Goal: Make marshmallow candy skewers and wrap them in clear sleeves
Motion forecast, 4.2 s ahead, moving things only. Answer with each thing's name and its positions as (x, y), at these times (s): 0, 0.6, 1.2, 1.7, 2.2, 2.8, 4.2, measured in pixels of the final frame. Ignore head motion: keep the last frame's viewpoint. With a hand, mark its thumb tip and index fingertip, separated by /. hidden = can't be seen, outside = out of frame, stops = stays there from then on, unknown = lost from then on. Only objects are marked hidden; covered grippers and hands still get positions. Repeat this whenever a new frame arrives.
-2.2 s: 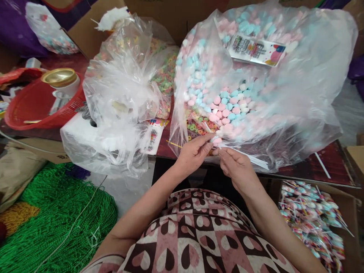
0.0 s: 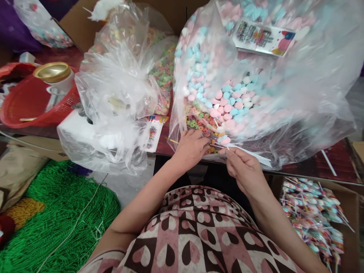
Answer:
white skewer stick with pink marshmallow: (225, 141) (214, 148) (216, 146) (235, 111) (229, 107) (223, 120) (223, 148)
pink marshmallow: hidden hidden hidden hidden (206, 115) (213, 131) (209, 129)
left hand: (208, 145)/(209, 143) (202, 124)/(198, 127) (213, 139)/(217, 140) (214, 116)/(215, 111) (207, 114)/(208, 114) (214, 128)/(217, 129) (209, 131)/(210, 127)
right hand: (226, 149)/(219, 154) (218, 157)/(210, 161) (216, 153)/(210, 158) (233, 114)/(230, 116) (230, 113)/(227, 118) (217, 129)/(219, 125) (226, 155)/(217, 159)

